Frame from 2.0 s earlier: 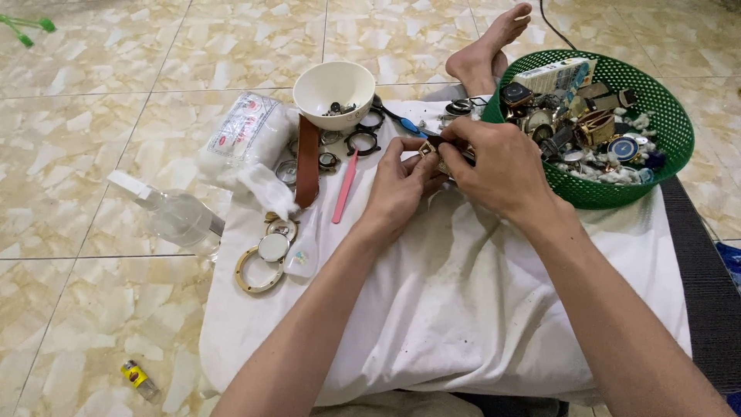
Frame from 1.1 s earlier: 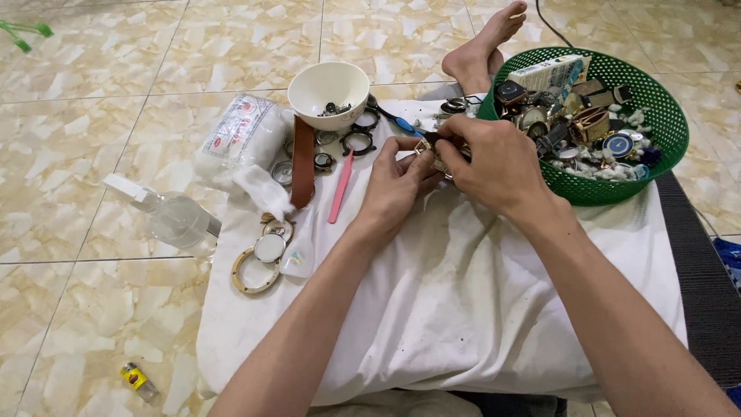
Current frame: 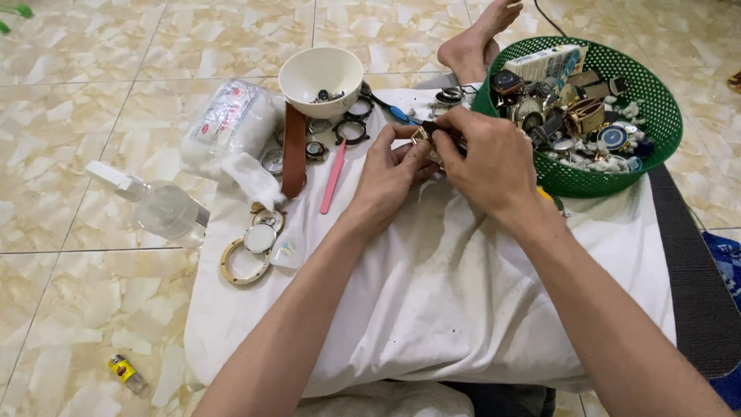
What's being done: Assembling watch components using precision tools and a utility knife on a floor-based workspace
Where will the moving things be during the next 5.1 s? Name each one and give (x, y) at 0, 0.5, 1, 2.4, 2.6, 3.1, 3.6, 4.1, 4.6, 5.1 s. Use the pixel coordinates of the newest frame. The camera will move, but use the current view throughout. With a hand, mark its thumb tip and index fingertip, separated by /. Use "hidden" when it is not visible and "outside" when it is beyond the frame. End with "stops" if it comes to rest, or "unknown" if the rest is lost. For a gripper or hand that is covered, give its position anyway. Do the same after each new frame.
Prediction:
gold watch case: (420, 138) (422, 138) (414, 132) (368, 134) (369, 133) (394, 142) (410, 147) stops
yellow utility knife: (460, 141) (464, 139) (474, 136) (543, 200) stops
metal tweezers: hidden hidden (453, 170) (437, 173) (428, 174) (443, 144) (439, 146) (435, 148) (438, 134) (435, 145)
left hand: (425, 143)/(420, 131) (427, 143)/(420, 128) (408, 131)/(407, 123) (352, 131)/(371, 109) (353, 130)/(373, 109) (378, 129)/(395, 108) (394, 132)/(412, 125) (392, 131)/(417, 130) (388, 132)/(415, 132) (390, 133)/(412, 135)
right hand: (441, 130)/(440, 130) (445, 128)/(444, 125) (463, 129)/(464, 124) (431, 165)/(428, 165) (427, 172)/(427, 170) (440, 148)/(438, 140) (435, 144)/(430, 135) (429, 146)/(426, 143) (443, 138)/(439, 135) (432, 145)/(430, 141)

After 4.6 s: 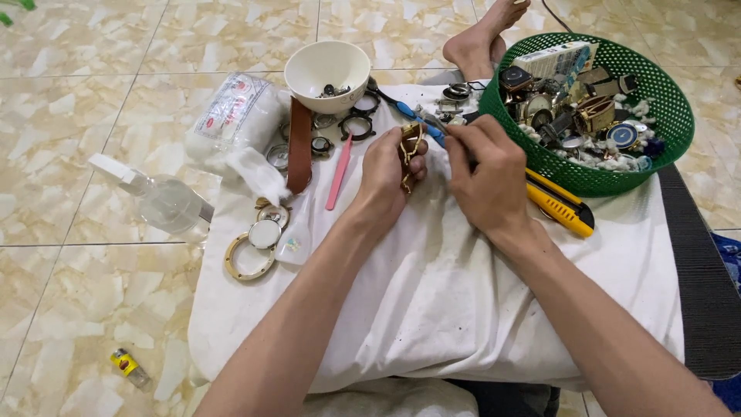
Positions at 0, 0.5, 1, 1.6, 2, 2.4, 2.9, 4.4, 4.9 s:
gold watch case: (409, 149) (412, 149) (412, 149) (413, 148) (413, 149) (412, 149) (410, 145) (408, 127) (407, 130)
left hand: (393, 129)/(420, 128) (395, 130)/(417, 132) (398, 131)/(420, 132) (394, 129)/(419, 130) (396, 131)/(419, 135) (393, 128)/(418, 131) (392, 124)/(419, 129) (429, 127)/(414, 110) (430, 134)/(415, 111)
right hand: (449, 135)/(445, 131) (438, 141)/(436, 138) (437, 140)/(433, 136) (444, 133)/(440, 128) (438, 141)/(435, 137) (434, 141)/(431, 136) (446, 135)/(443, 129) stops

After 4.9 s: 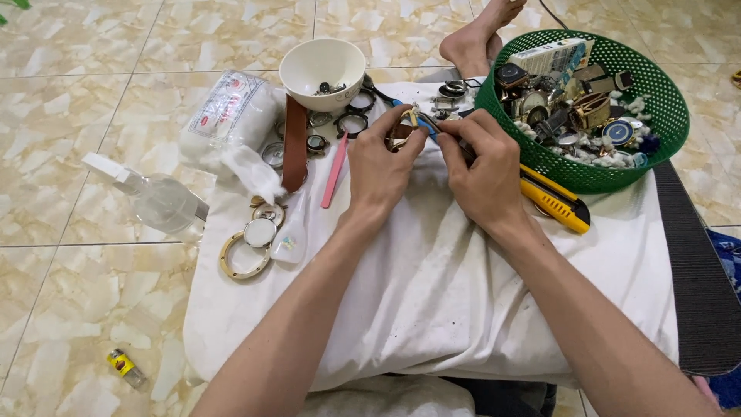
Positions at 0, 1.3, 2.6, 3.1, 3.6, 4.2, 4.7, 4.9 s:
left hand: (426, 131)/(412, 109) (412, 138)/(405, 120) (414, 139)/(407, 122) (414, 138)/(405, 120) (418, 140)/(409, 119) stops
right hand: (443, 132)/(438, 126) (433, 145)/(430, 139) (431, 139)/(428, 134) stops

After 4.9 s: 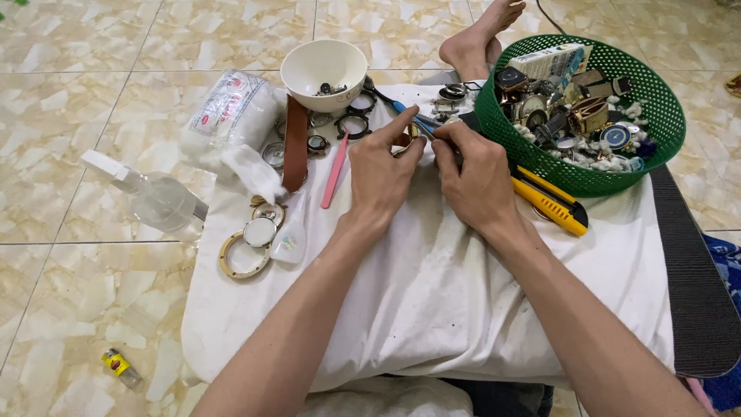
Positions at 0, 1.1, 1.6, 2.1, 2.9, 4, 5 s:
left hand: (423, 140)/(416, 106) (422, 140)/(411, 110) (425, 142)/(414, 111) (417, 152)/(411, 124) (418, 147)/(407, 130) stops

